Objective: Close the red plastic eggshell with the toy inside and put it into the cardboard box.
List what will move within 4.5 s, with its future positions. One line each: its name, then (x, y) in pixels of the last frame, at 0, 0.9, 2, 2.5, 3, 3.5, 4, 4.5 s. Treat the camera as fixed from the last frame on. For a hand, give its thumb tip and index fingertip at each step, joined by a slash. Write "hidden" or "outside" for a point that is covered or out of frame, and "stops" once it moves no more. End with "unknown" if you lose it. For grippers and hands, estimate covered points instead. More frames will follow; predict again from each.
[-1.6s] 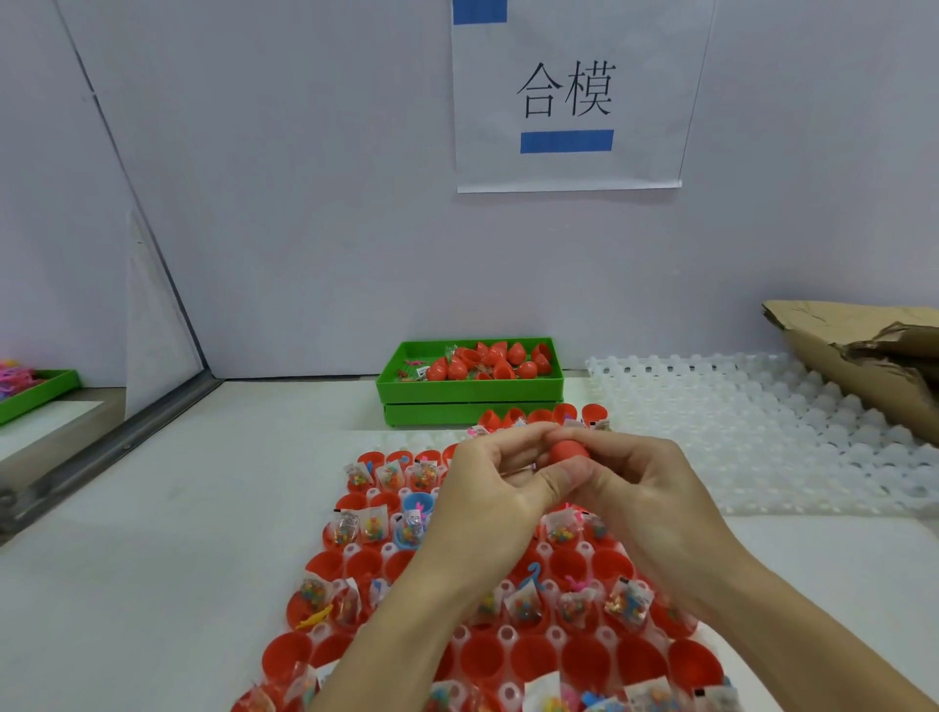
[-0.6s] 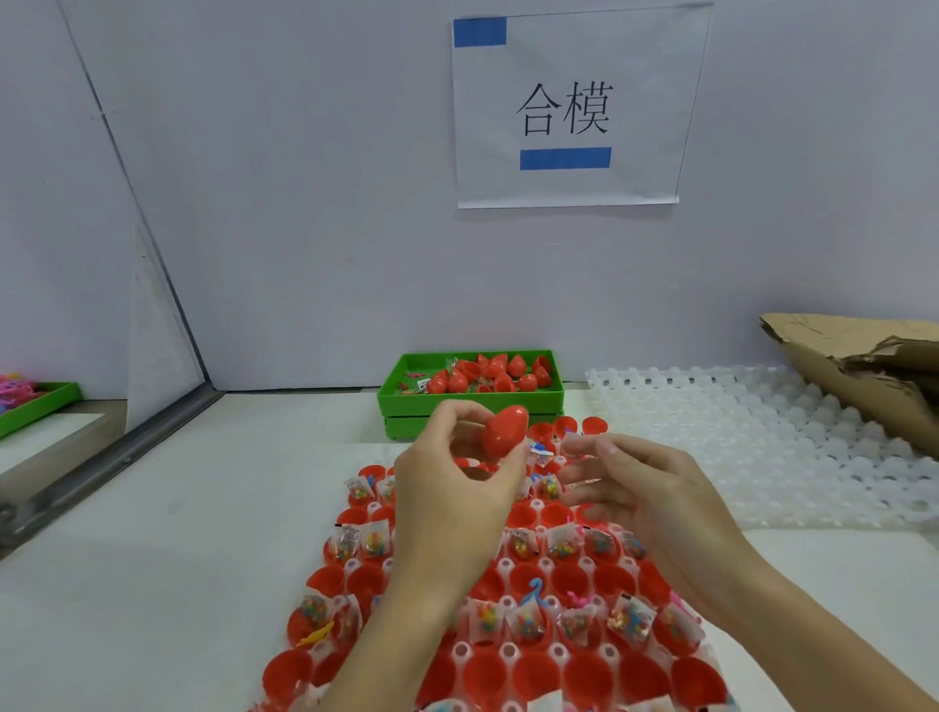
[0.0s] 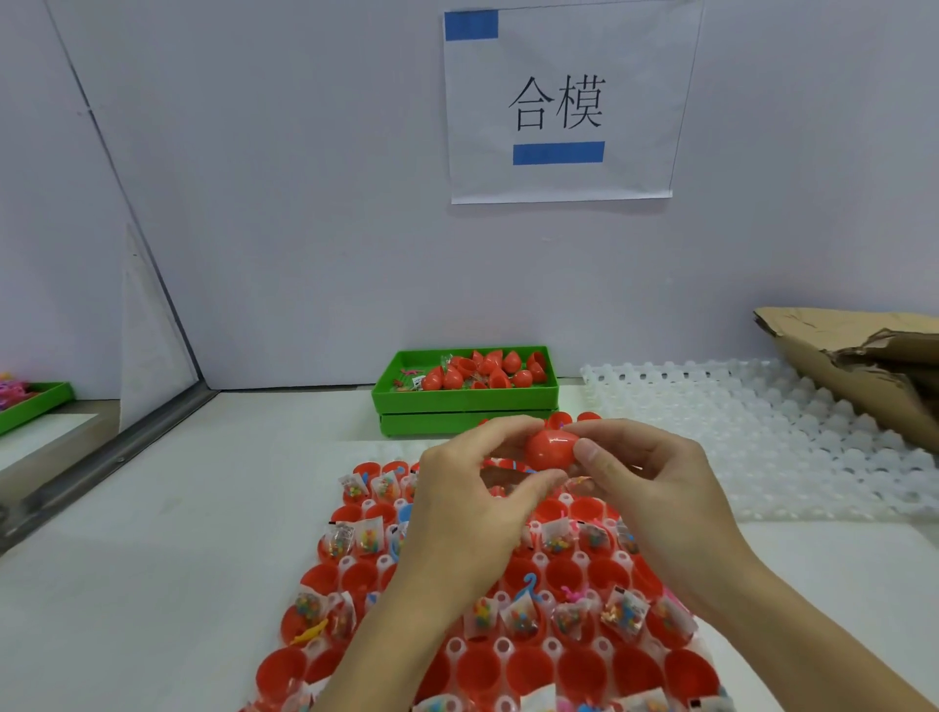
red plastic eggshell with toy: (552, 451) (487, 414) (627, 392) (794, 310) (857, 316) outside hidden hidden
left hand: (566, 469)/(553, 417) (474, 415)/(520, 422) (573, 464)/(543, 389) (560, 469)/(548, 414) (555, 471)/(549, 418) (543, 480)/(554, 483) (493, 444)/(496, 460) (494, 442)/(450, 428)
right hand: (579, 445)/(559, 434) (607, 425)/(583, 414) (623, 400)/(622, 392) (786, 316)/(805, 318) (786, 325)/(804, 324) (714, 433)/(683, 418) (700, 449)/(670, 439) (702, 448)/(672, 438)

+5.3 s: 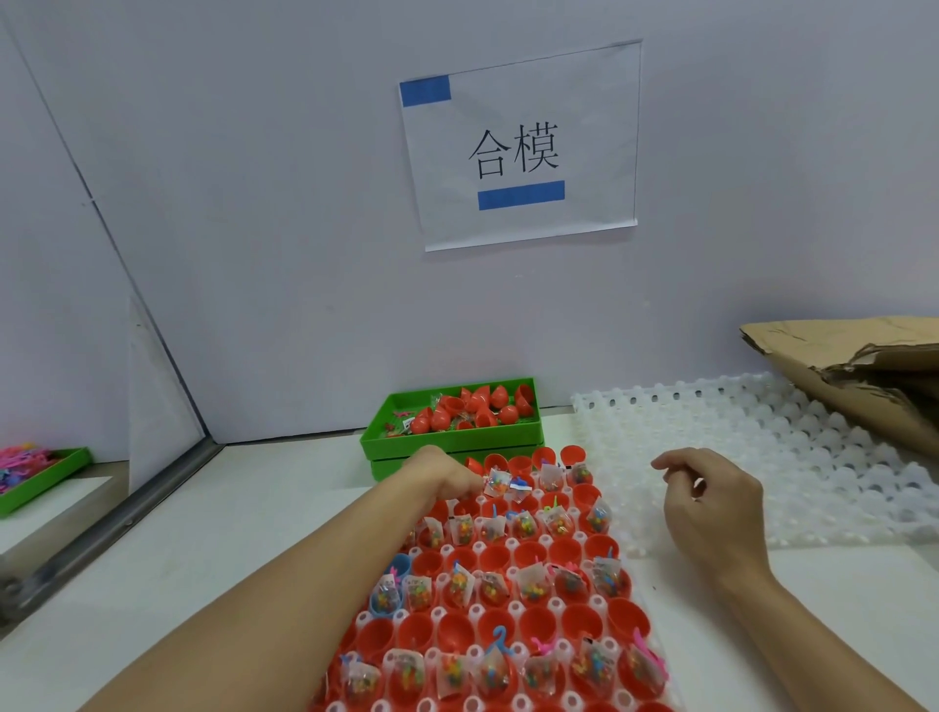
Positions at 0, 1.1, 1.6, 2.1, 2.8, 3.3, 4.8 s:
red plastic eggshell with toy: (471, 476) (520, 470) (541, 484) (547, 504) (558, 512) (558, 511) (549, 502)
left hand: (476, 487)/(450, 483) (519, 498)/(507, 473) (541, 501)/(532, 472) (549, 520)/(543, 495) (558, 526)/(549, 497) (558, 525)/(546, 497) (552, 521)/(533, 498)
right hand: (683, 473)/(650, 467) (570, 471)/(552, 431) (551, 494)/(529, 457) (555, 481)/(539, 472) (563, 481)/(553, 446) (559, 484)/(547, 453) (563, 469)/(542, 442)

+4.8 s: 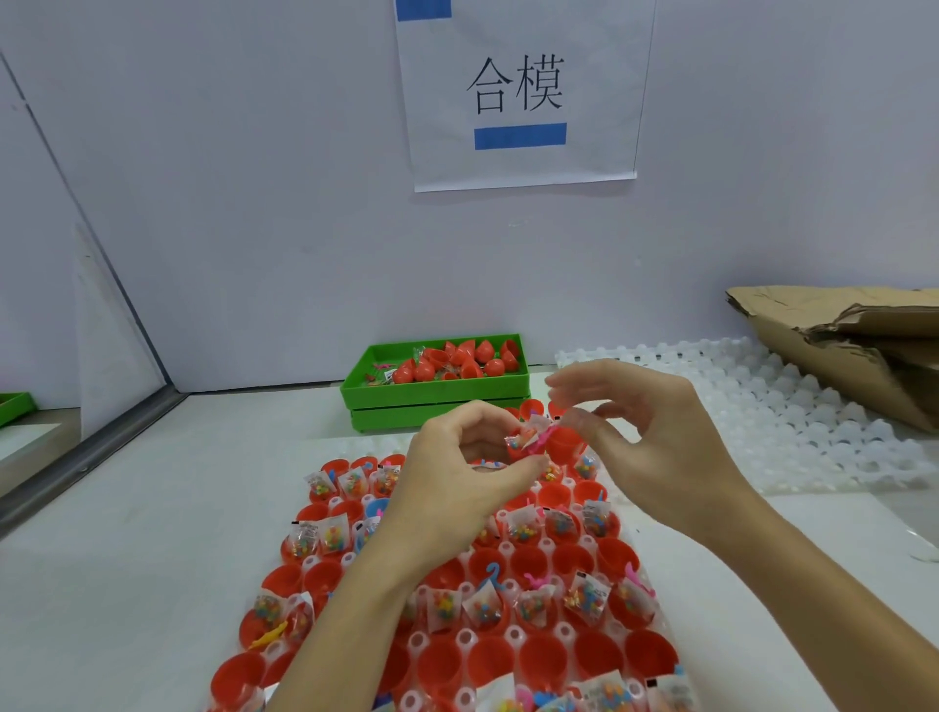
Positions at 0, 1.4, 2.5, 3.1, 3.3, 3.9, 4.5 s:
red plastic eggshell with toy: (549, 442) (543, 425) (547, 420) stops
left hand: (551, 461)/(531, 438) (548, 451)/(529, 422) (543, 440)/(525, 422) (542, 428)/(534, 427) (542, 427)/(529, 395) (541, 432)/(539, 398) (541, 434)/(542, 397)
right hand: (564, 410)/(545, 380) (557, 440)/(548, 407) (559, 436)/(555, 399) (552, 437)/(548, 404) (557, 430)/(555, 393) (554, 432)/(547, 393) (554, 431)/(548, 395)

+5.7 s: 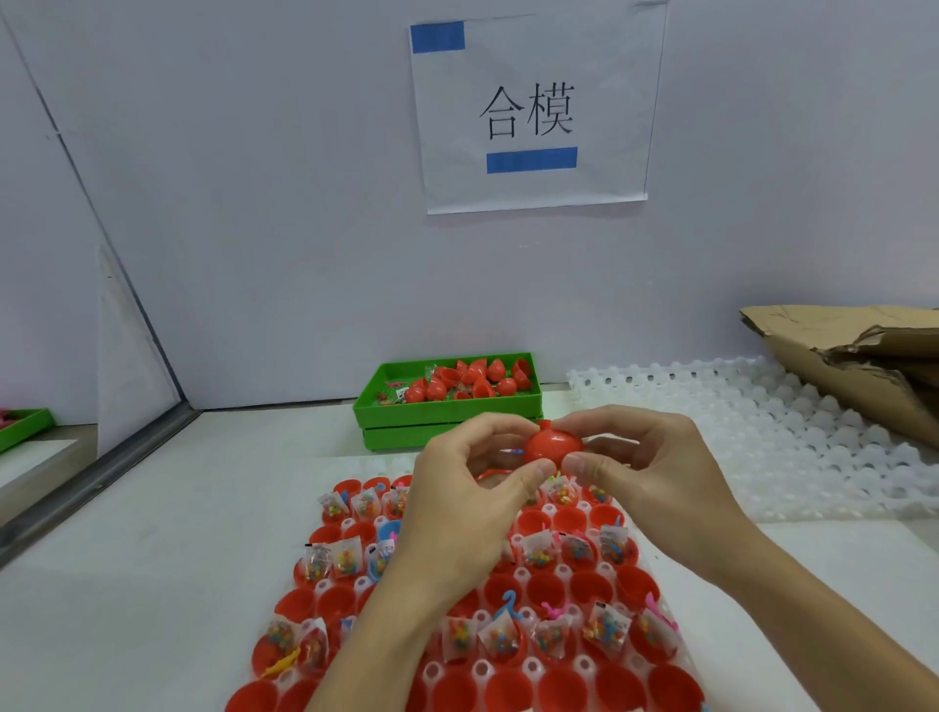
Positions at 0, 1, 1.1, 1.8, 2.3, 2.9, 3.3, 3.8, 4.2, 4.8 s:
red plastic eggshell with toy: (553, 449) (547, 464) (547, 466) (539, 453) (543, 450) (542, 455) (541, 454) (544, 452) (542, 454) (534, 466)
left hand: (557, 463)/(552, 435) (545, 470)/(538, 442) (541, 472)/(538, 448) (548, 473)/(542, 425) (548, 470)/(542, 428) (533, 472)/(540, 431) (530, 472)/(537, 435) (530, 466)/(537, 432) (531, 466)/(542, 434) (496, 464)/(529, 427)
right hand: (560, 461)/(553, 429) (548, 465)/(543, 454) (546, 471)/(540, 454) (546, 468)/(537, 422) (546, 467)/(543, 433) (547, 470)/(544, 440) (546, 465)/(541, 428) (549, 460)/(544, 435) (548, 463)/(543, 437) (549, 475)/(532, 448)

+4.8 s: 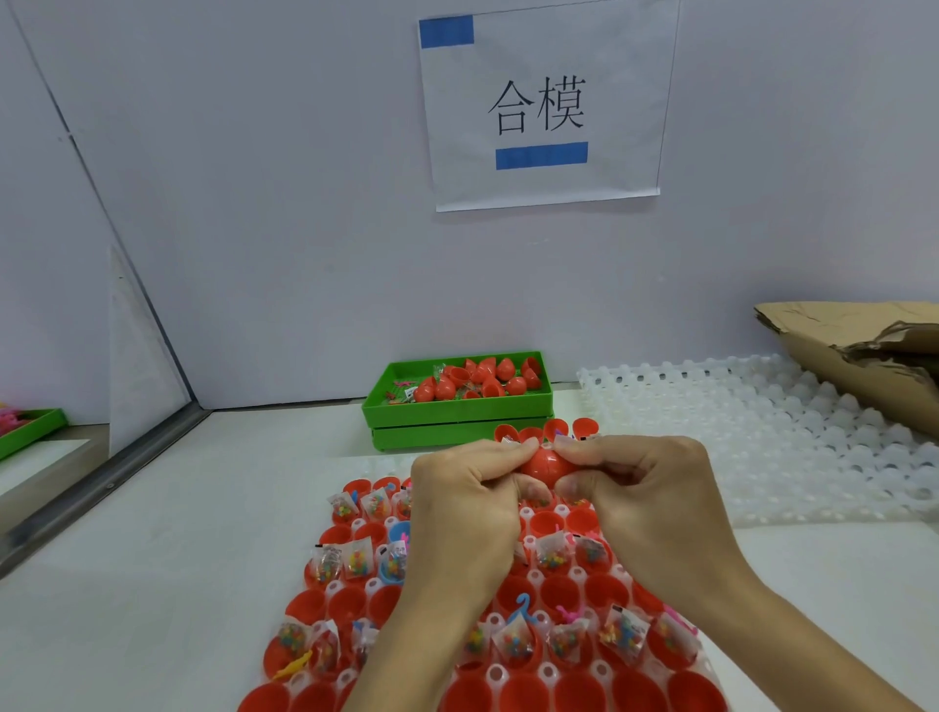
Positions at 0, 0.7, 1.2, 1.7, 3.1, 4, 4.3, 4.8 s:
red plastic eggshell with toy: (547, 467) (550, 444) (557, 442) (548, 450) (558, 450) (532, 460) (595, 404) (789, 321)
left hand: (508, 465)/(542, 427) (558, 473)/(563, 419) (583, 470)/(550, 407) (566, 463)/(567, 430) (574, 465)/(550, 437) (543, 474)/(552, 434) (554, 445)/(515, 383) (543, 444)/(525, 405)
right hand: (563, 476)/(547, 448) (577, 420)/(557, 403) (566, 437)/(535, 419) (548, 454)/(528, 436) (551, 475)/(543, 408) (527, 475)/(526, 455) (602, 403)/(584, 405) (768, 325)/(787, 330)

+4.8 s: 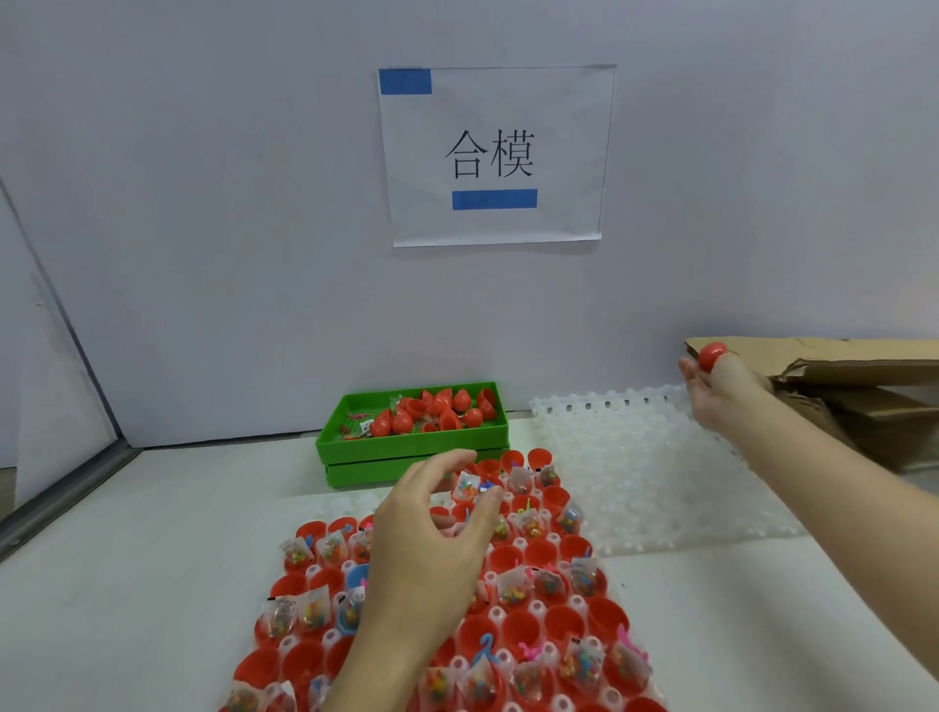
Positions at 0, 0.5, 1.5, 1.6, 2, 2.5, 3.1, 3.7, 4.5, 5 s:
red plastic eggshell with toy: (713, 357) (814, 355) hidden hidden hidden hidden hidden hidden hidden hidden
red plastic eggshell with toy: (467, 479) (467, 479) (467, 479) (467, 479) (467, 479) (470, 477) (461, 475) (454, 499) (523, 512) (523, 513)
left hand: (503, 482)/(485, 444) (493, 487)/(502, 466) (442, 464)/(453, 470) (432, 472)/(439, 480) (442, 495)/(432, 491) (456, 479)/(436, 489) (462, 483)/(430, 472) (441, 498)/(418, 510) (491, 491)/(510, 517) (523, 521)/(510, 488)
right hand: (696, 360)/(712, 365) (726, 380)/(709, 375) (643, 462)/(615, 467) (644, 461)/(616, 465) (642, 460)/(616, 464) (642, 460)/(616, 464) (646, 460)/(618, 464) (616, 453)/(589, 457) (534, 530)/(528, 507) (530, 532)/(529, 507)

